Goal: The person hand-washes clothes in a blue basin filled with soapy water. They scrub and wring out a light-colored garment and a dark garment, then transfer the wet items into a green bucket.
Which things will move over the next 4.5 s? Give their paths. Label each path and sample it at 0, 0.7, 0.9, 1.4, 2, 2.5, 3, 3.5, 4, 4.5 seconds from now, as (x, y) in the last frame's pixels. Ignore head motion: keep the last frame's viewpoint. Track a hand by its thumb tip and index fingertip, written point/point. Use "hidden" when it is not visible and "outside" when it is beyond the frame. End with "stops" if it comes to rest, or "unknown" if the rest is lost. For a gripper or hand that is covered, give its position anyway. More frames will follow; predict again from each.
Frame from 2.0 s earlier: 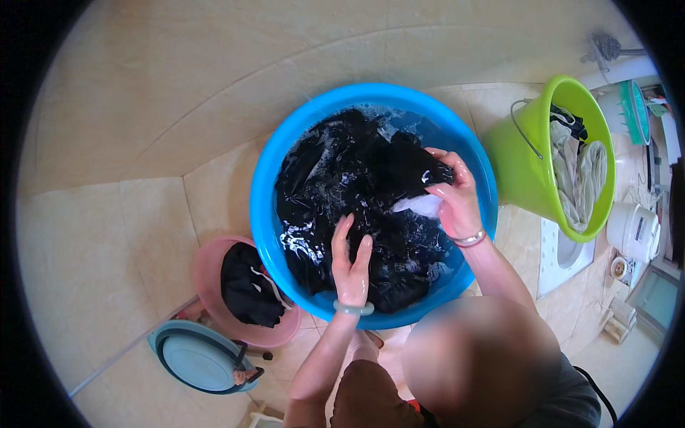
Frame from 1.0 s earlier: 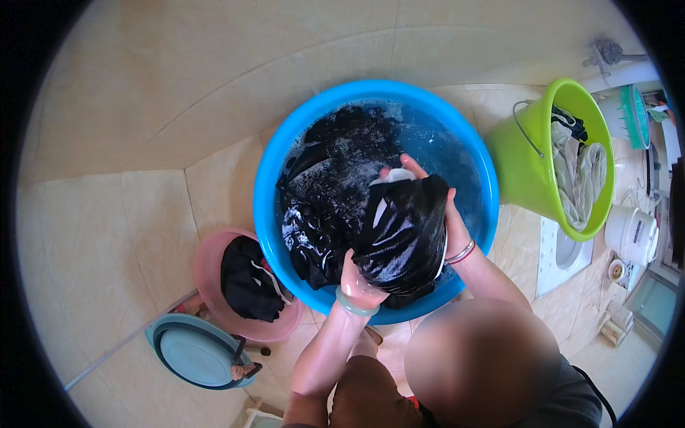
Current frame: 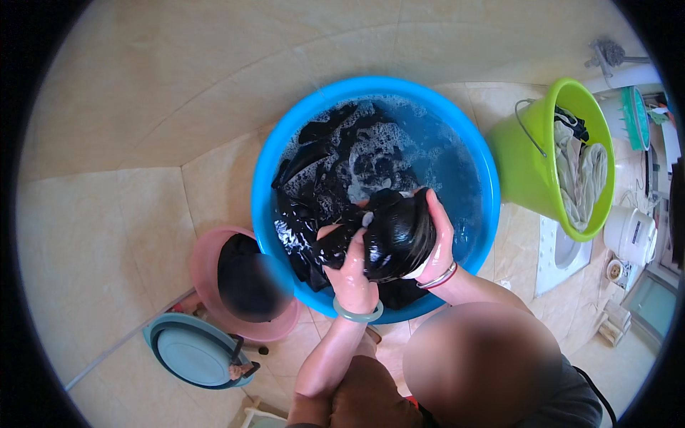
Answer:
black garment with white panels: (392, 235) (403, 246) (414, 257) (394, 270) (393, 283) (387, 273) (413, 223) (583, 161) (577, 131) (577, 131)
large black garment: (321, 187) (321, 187) (321, 187) (321, 187) (321, 187) (321, 187) (321, 187) (321, 187) (321, 187) (367, 222)
left hand: (362, 238)/(350, 227) (405, 268)/(388, 233) (423, 291)/(431, 269) (439, 321)/(432, 322) (437, 310)/(431, 305) (412, 303)/(416, 296) (342, 218)/(357, 189) (590, 181)/(558, 150) (564, 200)/(545, 156) (344, 227)/(312, 199)
right hand: (429, 194)/(393, 198) (440, 184)/(400, 185) (419, 197)/(399, 203) (364, 250)/(353, 258) (346, 269)/(357, 274) (349, 239)/(361, 257) (475, 175)/(443, 160) (615, 153)/(608, 142) (568, 150)/(585, 123) (484, 191)/(488, 149)

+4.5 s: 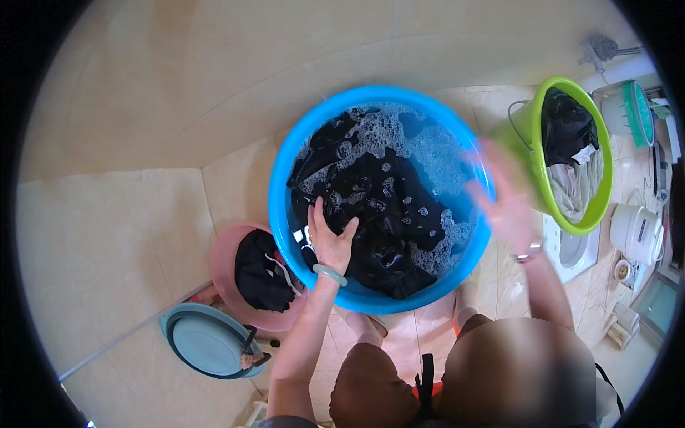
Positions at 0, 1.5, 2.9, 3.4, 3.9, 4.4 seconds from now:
large black garment: (369, 214) (370, 189) (374, 217) (381, 217) (379, 198) (382, 182)
left hand: (353, 222)/(323, 196) (359, 203)/(363, 188) (353, 182)/(383, 174) (351, 198)/(358, 186) (347, 230)/(321, 207) (352, 210)/(369, 206)
right hand: (477, 187)/(478, 148) (340, 229)/(355, 232) (338, 303)/(356, 287) (381, 181)/(389, 170) (409, 258)/(418, 198) (400, 225)/(405, 195)

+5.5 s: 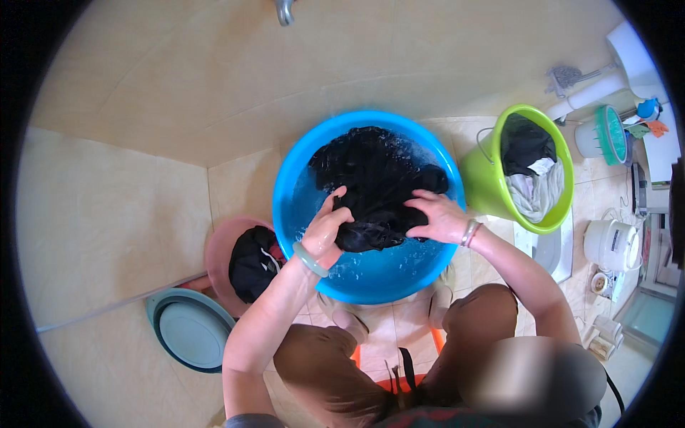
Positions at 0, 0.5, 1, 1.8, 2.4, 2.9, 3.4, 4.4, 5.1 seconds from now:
large black garment: (375, 190) (378, 202) (389, 202) (380, 234) (395, 241) (418, 239) (384, 207) (410, 212) (461, 204)
left hand: (351, 216)/(349, 188) (340, 199)/(334, 159) (333, 178)/(314, 143) (327, 254)/(329, 257) (404, 341)/(404, 334) (400, 329)/(406, 322) (290, 190)/(292, 177) (453, 287)/(473, 254) (377, 236)/(372, 203)
right hand: (411, 232)/(408, 203) (414, 226)/(425, 200) (466, 176)/(453, 157) (451, 238)/(472, 245) (483, 237)/(495, 224) (508, 175)/(516, 167) (536, 149)/(524, 123) (481, 168)/(456, 155) (545, 179)/(524, 158)

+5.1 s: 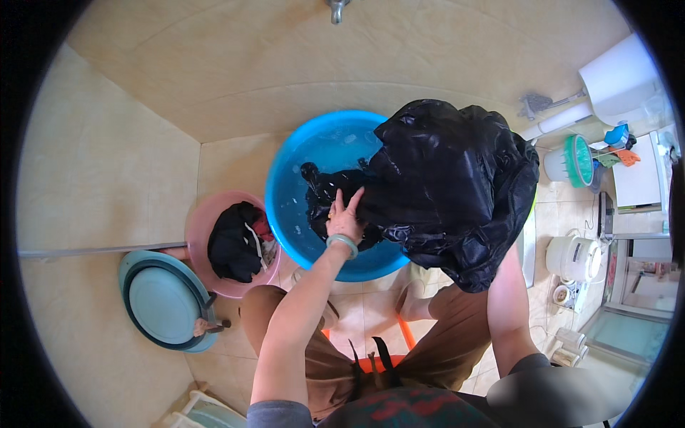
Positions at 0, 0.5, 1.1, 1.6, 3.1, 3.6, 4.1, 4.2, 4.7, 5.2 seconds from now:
large black garment: (433, 193) (418, 183) (393, 177) (386, 182) (441, 195) (410, 192) (415, 187) (414, 186) (379, 220) (366, 205)
left hand: (355, 220)/(355, 189) (316, 146)/(318, 128) (416, 209)/(393, 159) (370, 182)/(358, 156) (355, 203)/(352, 195) (310, 136)/(323, 130) (340, 145)/(378, 144) (374, 161)/(401, 166) (391, 225)/(398, 224) (360, 189)/(357, 185)
right hand: (505, 171)/(488, 155) (505, 170)/(491, 152) (439, 154)/(417, 142) (422, 154)/(433, 129) (511, 180)/(494, 164) (499, 167)/(484, 150) (482, 153)/(468, 136) (468, 160)/(452, 141) (373, 238)/(353, 219) (377, 239)/(367, 209)

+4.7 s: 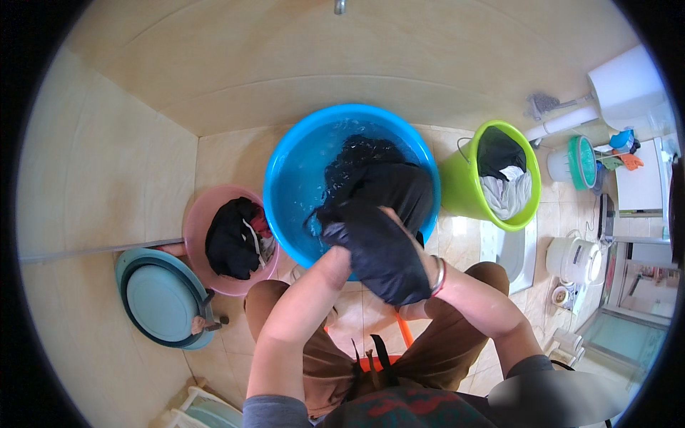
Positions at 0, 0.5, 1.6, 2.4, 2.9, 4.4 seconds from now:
large black garment: (378, 219) (365, 204) (420, 191) (409, 187) (364, 194) (367, 185)
left hand: (390, 223)/(397, 222) (359, 187)/(356, 182) (401, 182)/(396, 166) (381, 186)/(394, 185) (341, 187)/(331, 166) (301, 160)/(297, 144)
right hand: (372, 243)/(352, 222) (376, 243)/(366, 211) (471, 173)/(458, 147) (459, 176)/(441, 156) (431, 209)/(436, 208) (492, 151)/(488, 137)

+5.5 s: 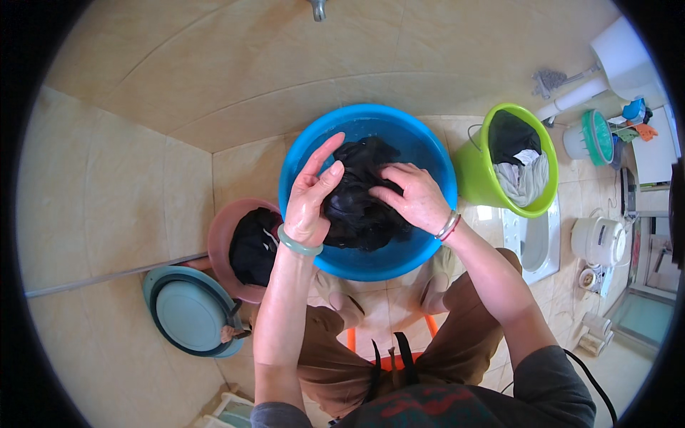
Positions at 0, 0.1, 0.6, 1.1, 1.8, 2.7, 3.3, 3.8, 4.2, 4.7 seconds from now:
large black garment: (364, 198) (362, 196) (385, 196) (375, 195) (380, 184) (381, 186) (395, 194) (369, 182) (344, 193) (362, 188)
left hand: (339, 166)/(338, 137) (336, 167)/(336, 136) (350, 186)/(347, 167) (325, 147)/(364, 152) (403, 212)/(387, 202) (289, 160)/(284, 170) (363, 182)/(361, 180) (307, 152)/(335, 137) (256, 207)/(307, 149) (290, 178)/(271, 166)
right hand: (379, 191)/(385, 175) (394, 169)/(403, 176) (433, 149)/(437, 154) (407, 206)/(407, 189) (427, 142)/(413, 144) (500, 121)/(489, 117) (504, 125)/(492, 125) (419, 162)/(443, 142) (371, 195)/(374, 178) (428, 145)/(421, 146)

